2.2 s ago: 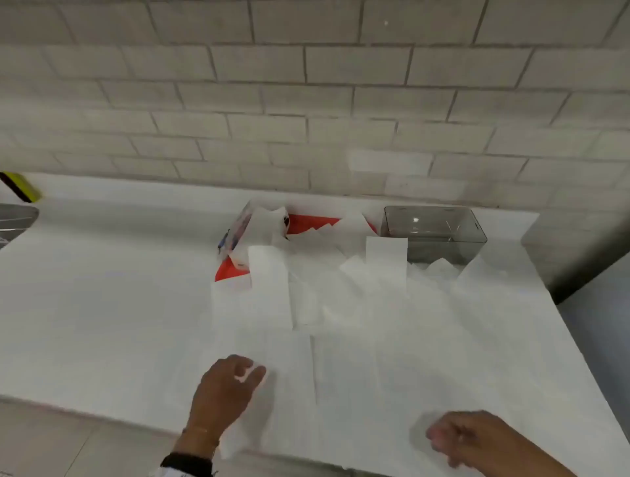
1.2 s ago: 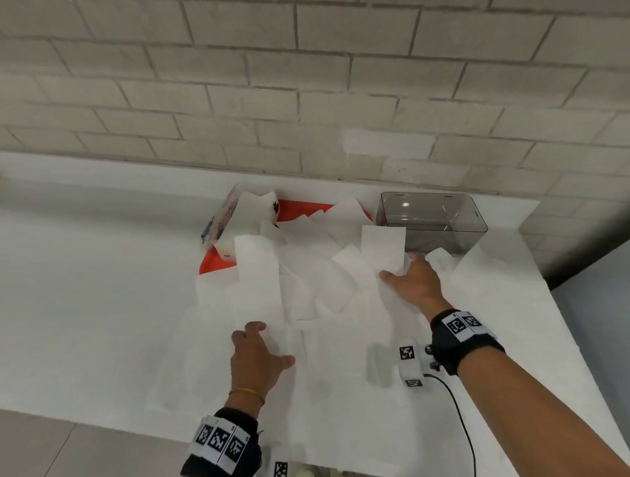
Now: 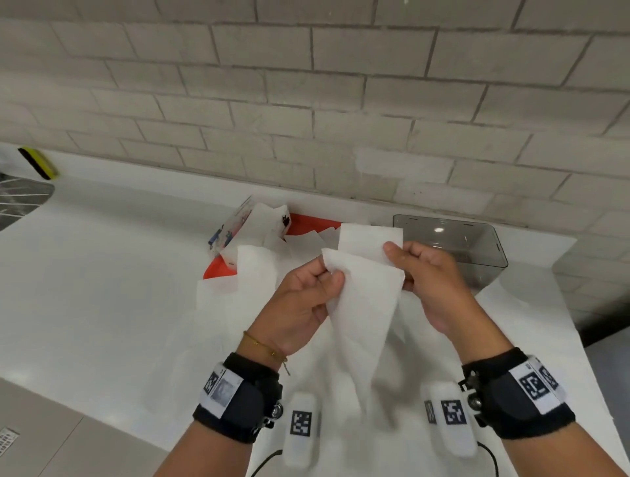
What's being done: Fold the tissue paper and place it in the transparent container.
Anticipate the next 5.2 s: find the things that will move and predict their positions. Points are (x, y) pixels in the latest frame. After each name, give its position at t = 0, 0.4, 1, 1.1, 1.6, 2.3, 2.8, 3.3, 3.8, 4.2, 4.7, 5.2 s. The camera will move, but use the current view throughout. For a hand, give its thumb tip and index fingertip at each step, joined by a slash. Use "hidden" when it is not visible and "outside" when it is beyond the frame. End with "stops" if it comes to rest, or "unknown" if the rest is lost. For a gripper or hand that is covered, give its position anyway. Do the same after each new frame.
white tissue paper stack: (364, 295) (353, 309) (343, 303) (340, 301) (366, 296) (331, 326) (303, 338) (312, 320) (304, 310) (292, 293) (314, 356) (322, 356)
white tissue sheet: (362, 310) (350, 316) hidden hidden hidden hidden hidden hidden hidden hidden hidden hidden
white tissue sheet: (256, 280) (256, 280) (256, 280) (256, 280) (257, 282) (265, 324) (281, 343) hidden hidden hidden hidden hidden
left hand: (341, 278)/(355, 260) (340, 273)/(344, 265) (317, 265)/(329, 263) (318, 263)/(328, 261) (269, 268)/(235, 264) (268, 294)/(246, 295) (294, 339)/(290, 333) (308, 315)/(303, 318) (298, 297)/(302, 288) (277, 282)/(290, 273) (293, 368)/(282, 338) (300, 371)/(295, 345)
right hand: (388, 246)/(382, 254) (373, 297)/(360, 279) (366, 291)/(353, 278) (345, 313)/(351, 280) (376, 283)/(390, 258) (347, 309)/(341, 297) (314, 332)/(308, 320) (328, 321)/(327, 312) (310, 299)/(317, 292) (312, 332)/(318, 307) (339, 355)/(342, 345) (337, 365)/(341, 346)

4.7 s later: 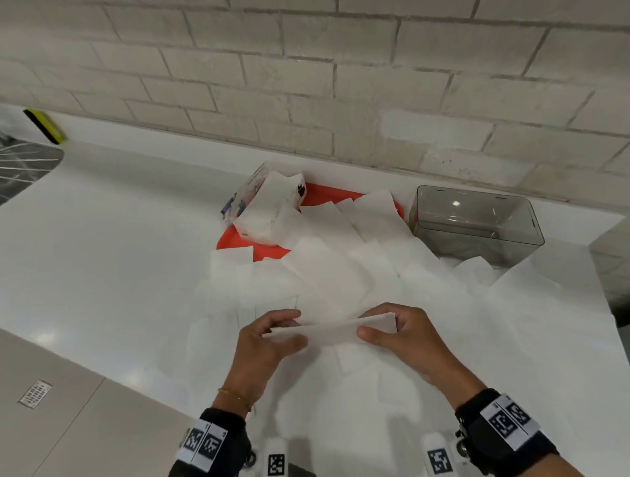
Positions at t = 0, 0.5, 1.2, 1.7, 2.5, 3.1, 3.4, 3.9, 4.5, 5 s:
white tissue paper stack: (332, 331) (340, 331) (340, 325) (283, 320) (325, 308) (340, 291) (357, 303) (343, 300) (338, 303) (337, 326)
white tissue sheet: (328, 273) (328, 273) (328, 273) (328, 273) (315, 260) (338, 259) (348, 253) hidden hidden hidden
left hand: (310, 343)/(299, 312) (317, 345)/(312, 319) (315, 332)/(308, 322) (255, 324)/(261, 325) (295, 297)/(299, 285) (312, 269)/(318, 255) (327, 289)/(339, 274) (308, 289)/(312, 280) (311, 302)/(313, 293) (319, 342)/(302, 320)
right hand: (358, 331)/(361, 321) (355, 341)/(360, 323) (365, 322)/(366, 317) (354, 277)/(370, 261) (344, 278)/(352, 273) (354, 285)/(337, 258) (362, 276)/(345, 237) (390, 282)/(375, 254) (380, 332)/(375, 279) (357, 339)/(360, 316)

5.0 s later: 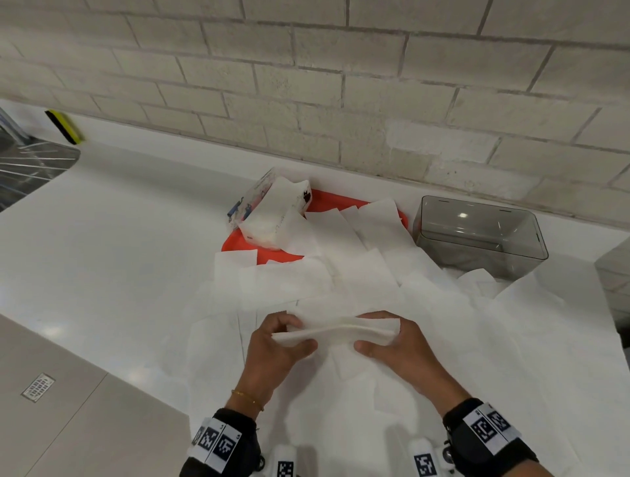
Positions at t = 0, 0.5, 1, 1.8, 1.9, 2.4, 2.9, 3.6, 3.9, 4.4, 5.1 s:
white tissue paper stack: (337, 331) (334, 325) (336, 328) (331, 288) (329, 294) (294, 311) (296, 313) (293, 331) (293, 329) (297, 324) (298, 330)
left hand: (317, 347)/(302, 324) (312, 342)/(304, 311) (307, 346)/(300, 326) (338, 308)/(338, 296) (332, 311)/(335, 299) (303, 326)/(299, 310) (303, 320)/(299, 308) (272, 341)/(269, 327) (282, 342)/(278, 325) (270, 339)/(277, 320) (263, 342)/(259, 333)
right hand: (356, 346)/(359, 322) (352, 341)/(353, 318) (361, 339)/(360, 319) (338, 299)/(335, 271) (329, 300)/(325, 281) (284, 327)/(282, 299) (286, 322)/(285, 296) (314, 337)/(319, 324) (308, 342)/(314, 322) (314, 335)/(318, 315) (316, 332)/(324, 321)

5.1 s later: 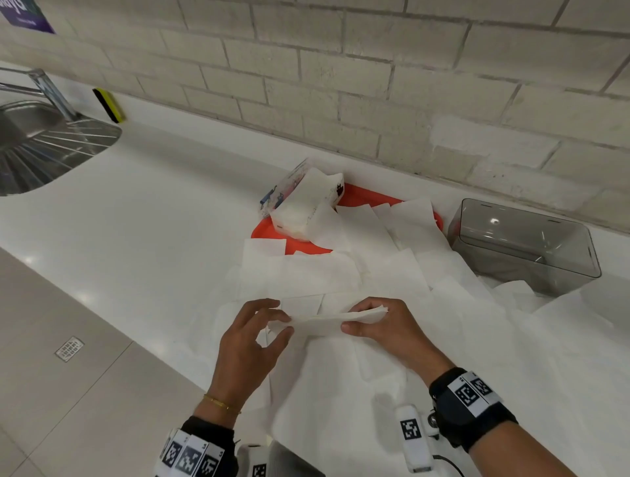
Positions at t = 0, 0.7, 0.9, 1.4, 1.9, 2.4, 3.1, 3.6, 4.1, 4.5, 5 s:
white tissue paper stack: (325, 324) (322, 325) (326, 320) (333, 318) (344, 327) (407, 331) (539, 239) (506, 240) (507, 245) (498, 244) (498, 244)
left hand: (289, 332)/(286, 323) (304, 344)/(287, 303) (298, 333)/(305, 321) (295, 329)/(309, 322) (304, 333)/(318, 319) (364, 316)/(373, 307) (368, 294)/(374, 288) (365, 295)/(373, 285) (380, 305)/(361, 275) (378, 296)/(365, 270) (293, 294)/(261, 272)
right hand: (343, 327)/(351, 317) (340, 331)/(348, 316) (338, 332)/(344, 313) (346, 330)/(357, 311) (372, 324)/(366, 304) (443, 322)/(431, 313) (578, 243)/(585, 243) (539, 233)/(554, 238) (504, 239)/(524, 242) (503, 261)/(501, 260) (416, 285)/(425, 254)

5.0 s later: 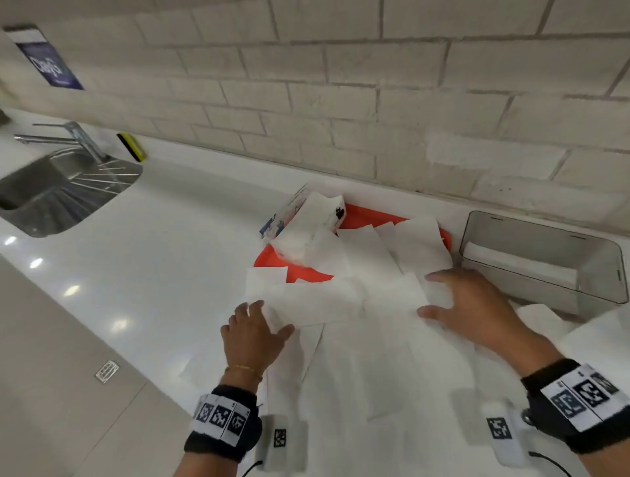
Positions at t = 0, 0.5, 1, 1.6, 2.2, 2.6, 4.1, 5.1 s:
white tissue paper stack: (266, 300) (266, 300) (266, 300) (247, 376) (203, 377) (186, 373) (288, 346) (284, 345)
white tissue sheet: (317, 302) (317, 302) (317, 302) (319, 305) (322, 302) (306, 263) (316, 327) (321, 330)
left hand: (293, 326)/(261, 303) (275, 361)/(248, 338) (267, 382)/(213, 346) (232, 378)/(224, 376) (190, 381)/(205, 362) (174, 357)/(182, 343) (270, 315)/(286, 311) (259, 317)/(275, 316)
right hand: (418, 314)/(428, 279) (363, 336)/(362, 301) (303, 321)/(299, 280) (316, 325)/(312, 292) (306, 311)/(312, 281) (292, 260)/(294, 253) (307, 336)/(298, 323) (323, 322)/(325, 286)

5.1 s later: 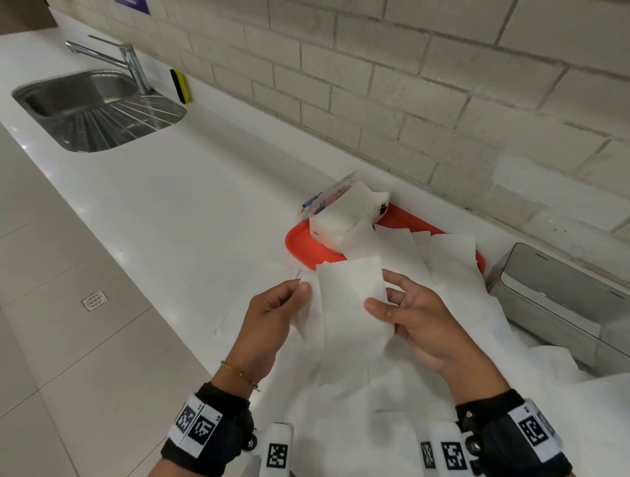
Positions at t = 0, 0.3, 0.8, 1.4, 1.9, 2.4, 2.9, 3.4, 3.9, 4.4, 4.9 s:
white tissue paper stack: (313, 320) (319, 313) (357, 332) (331, 319) (335, 312) (342, 320) (356, 321) (342, 302) (330, 312) (326, 315) (328, 330)
white tissue sheet: (352, 315) (372, 299) (359, 331) hidden hidden hidden hidden hidden hidden hidden hidden
white tissue sheet: (254, 295) (254, 295) (254, 295) (254, 295) (254, 295) (254, 295) (258, 302) (285, 321) hidden hidden hidden
left hand: (304, 286)/(319, 289) (319, 308)/(319, 311) (346, 334)/(347, 312) (319, 293)/(323, 282) (309, 288)/(318, 279) (321, 283)/(322, 291) (271, 303)/(247, 300) (306, 316)/(314, 304) (329, 300)/(341, 300) (321, 309)/(327, 292) (298, 347)/(294, 328)
right hand: (368, 307)/(371, 274) (384, 294)/(375, 281) (369, 299)/(362, 297) (341, 341)/(338, 335) (354, 325)/(350, 322) (347, 321)/(351, 311) (364, 310)/(362, 288) (352, 296)/(350, 267) (320, 326)/(335, 277) (348, 349)/(348, 323) (348, 350)/(358, 324)

